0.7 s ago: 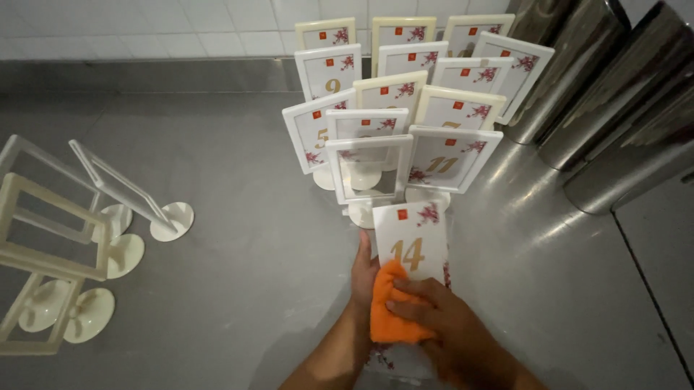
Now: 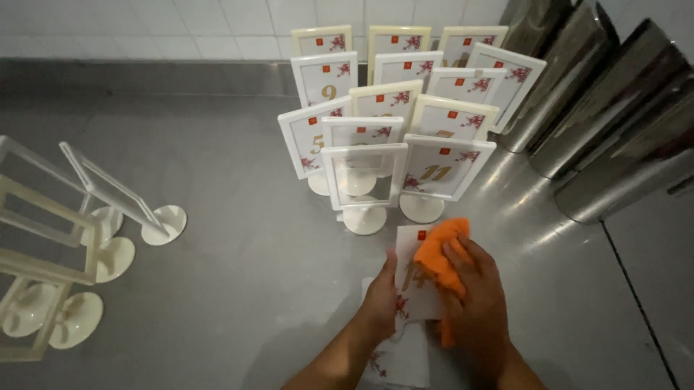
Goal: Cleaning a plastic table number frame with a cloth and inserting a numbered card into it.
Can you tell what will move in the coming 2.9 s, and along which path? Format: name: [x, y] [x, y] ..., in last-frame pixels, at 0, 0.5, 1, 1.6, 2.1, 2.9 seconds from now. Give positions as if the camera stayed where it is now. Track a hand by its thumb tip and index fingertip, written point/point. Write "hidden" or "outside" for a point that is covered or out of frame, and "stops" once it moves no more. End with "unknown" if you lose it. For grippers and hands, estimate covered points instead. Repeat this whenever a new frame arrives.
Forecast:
white floral number 14 card: [420, 272] [417, 274] [421, 276] [409, 262] [398, 246] [422, 269]
orange cleaning cloth: [444, 258] [428, 263] [430, 265] [402, 294] [406, 282] [501, 299]
left hand: [388, 251]/[427, 253] [390, 251]/[426, 254] [393, 252]/[423, 252] [366, 247]/[414, 252] [377, 243]/[415, 246] [409, 255]/[415, 247]
right hand: [436, 304]/[433, 269] [434, 296]/[429, 255] [435, 296]/[429, 265] [414, 319]/[399, 288] [426, 312]/[404, 281] [449, 279]/[461, 238]

